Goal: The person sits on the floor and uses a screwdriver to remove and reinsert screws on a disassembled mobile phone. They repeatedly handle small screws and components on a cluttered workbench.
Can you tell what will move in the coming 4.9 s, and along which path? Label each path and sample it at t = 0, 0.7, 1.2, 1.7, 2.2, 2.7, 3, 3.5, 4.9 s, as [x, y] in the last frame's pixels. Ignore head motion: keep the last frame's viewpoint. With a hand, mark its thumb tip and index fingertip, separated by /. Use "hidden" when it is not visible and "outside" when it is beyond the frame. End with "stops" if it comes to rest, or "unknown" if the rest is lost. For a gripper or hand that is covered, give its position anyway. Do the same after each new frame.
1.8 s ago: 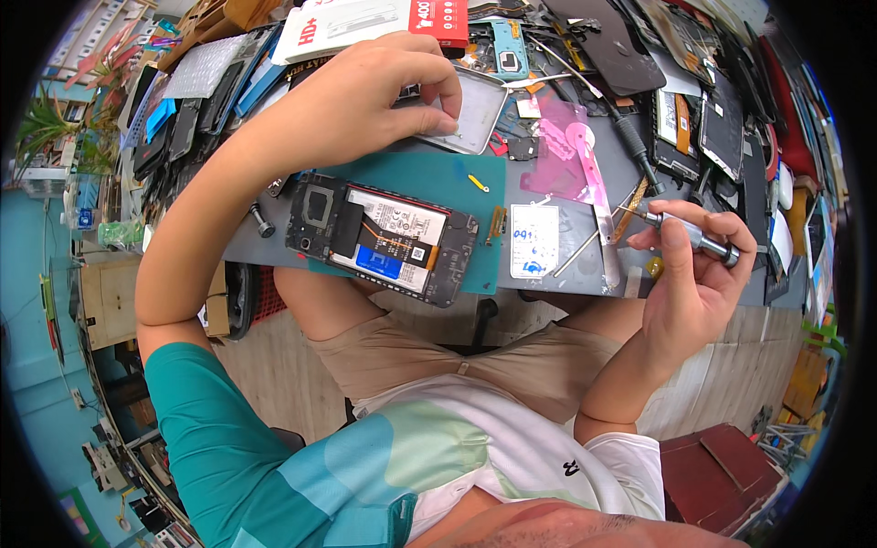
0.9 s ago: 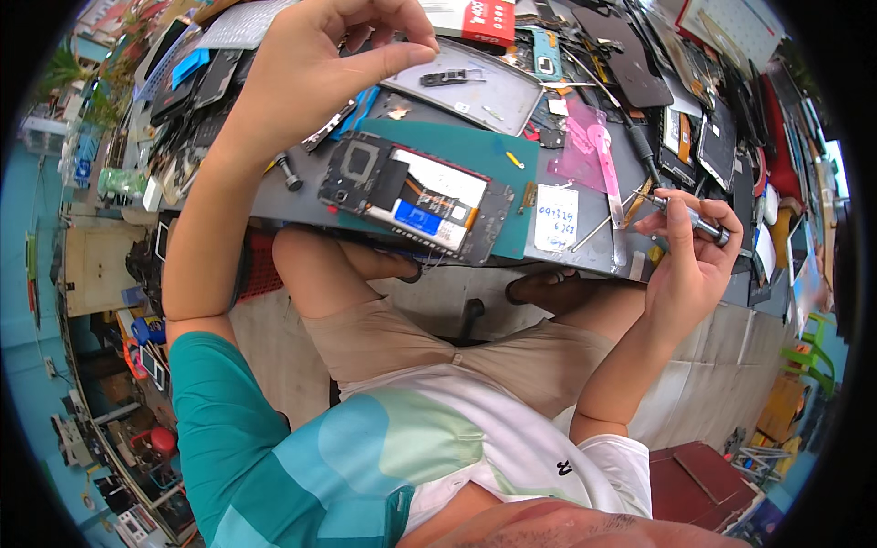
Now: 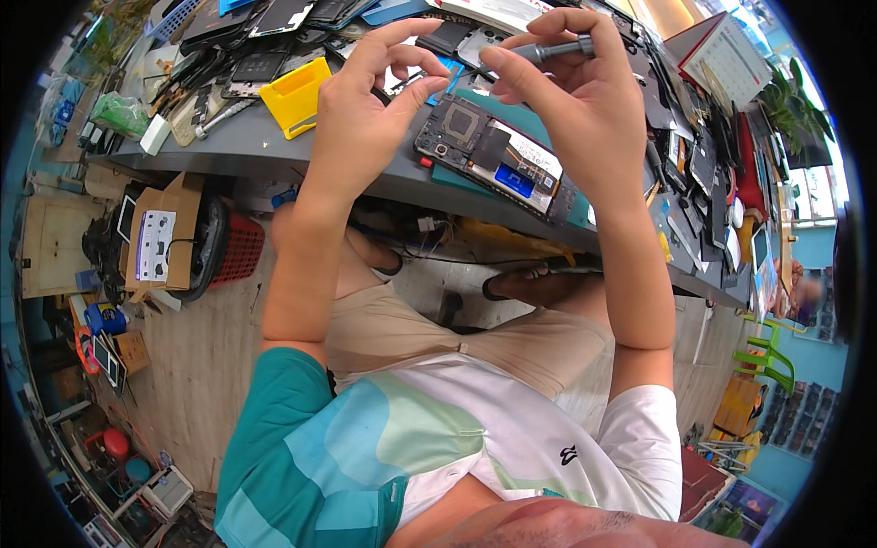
grey metal precision screwdriver: [545, 52] [511, 54] [490, 42] [486, 43] [466, 39] [463, 40] stops
left hand: [446, 86]/[436, 27] [438, 92]/[429, 23] [442, 88]/[432, 29] [430, 85]/[442, 37] [424, 88]/[439, 44] [423, 88]/[437, 40] [422, 86]/[436, 39] [425, 87]/[438, 43] [418, 90]/[439, 41]
right hand: [497, 53]/[539, 32] [469, 64]/[511, 34] [454, 63]/[488, 30] [455, 72]/[482, 33] [442, 66]/[466, 29] [437, 66]/[464, 25] [435, 65]/[460, 21] [444, 63]/[464, 25] [438, 61]/[462, 29]

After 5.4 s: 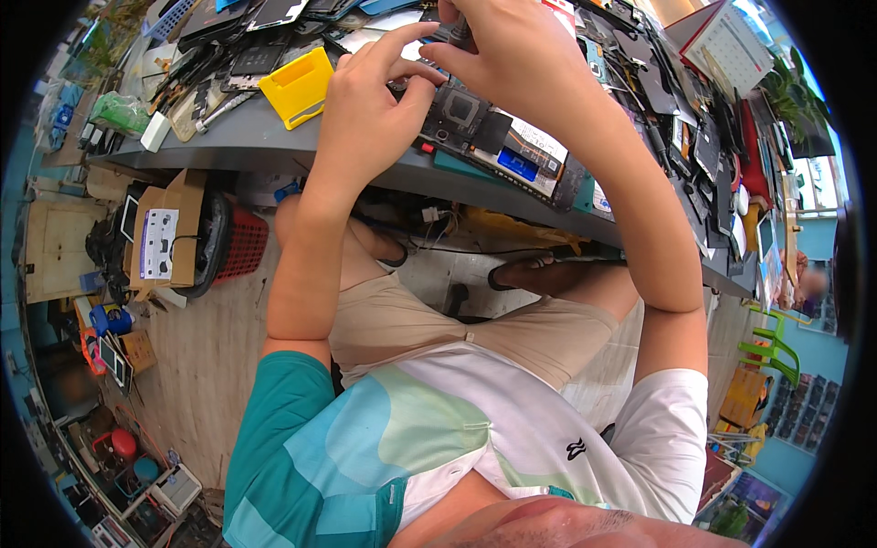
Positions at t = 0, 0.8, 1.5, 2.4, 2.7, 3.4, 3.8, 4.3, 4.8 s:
grey metal precision screwdriver: [458, 30] hidden hidden hidden hidden hidden [586, 59] [499, 71] [471, 57]
tiny phone screw: hidden hidden hidden hidden hidden [481, 38] [427, 117] [426, 120] [417, 113]
left hand: [416, 78]/[436, 30] [413, 78]/[435, 39] [550, 90]/[549, 81] [545, 95]/[544, 88] [541, 71]/[551, 70] [458, 36]/[470, 10] [413, 125]/[394, 74] [422, 138]/[388, 64] [413, 121]/[349, 51]
right hand: [436, 49]/[461, 15] [523, 4]/outside [682, 29]/[703, 35] [685, 30]/[706, 37] [685, 29]/[706, 37] [672, 25]/[693, 29] [541, 70]/[576, 30] [443, 102]/[469, 50] [425, 92]/[452, 41]

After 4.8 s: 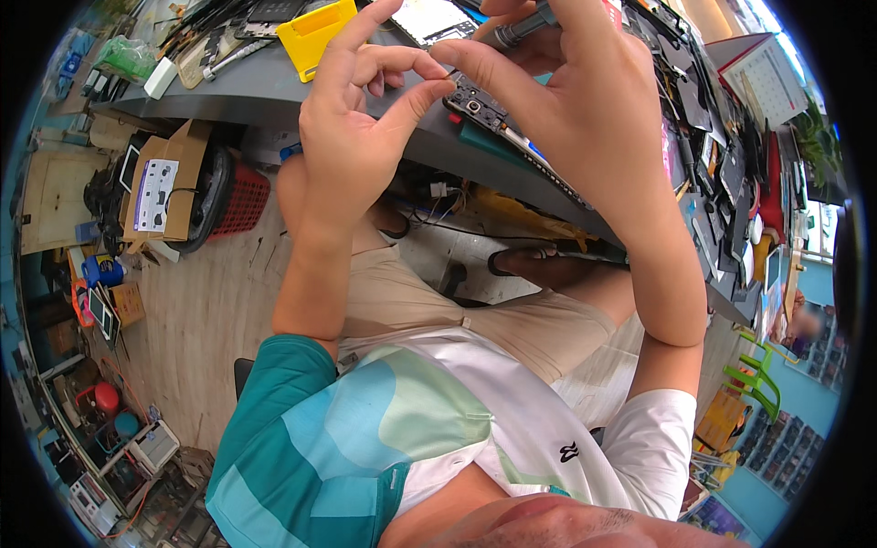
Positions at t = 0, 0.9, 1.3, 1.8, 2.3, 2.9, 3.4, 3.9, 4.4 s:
grey metal precision screwdriver: [522, 27] [495, 40] [476, 34] [462, 39] [469, 30] [467, 34] [463, 43] [463, 46] [461, 58]
left hand: [444, 87]/[383, 4] [419, 124]/[405, 51] [404, 114]/[388, 54] [421, 122]/[405, 67] [414, 116]/[396, 58] [413, 120]/[397, 53] stops
right hand: [465, 56]/[504, 7] [463, 73]/[487, 29] [461, 69]/[478, 21] [456, 67]/[472, 17] [452, 60]/[475, 11] [455, 62]/[486, 23] [443, 60]/[480, 20] [441, 67]/[468, 23] [450, 74]/[472, 30]

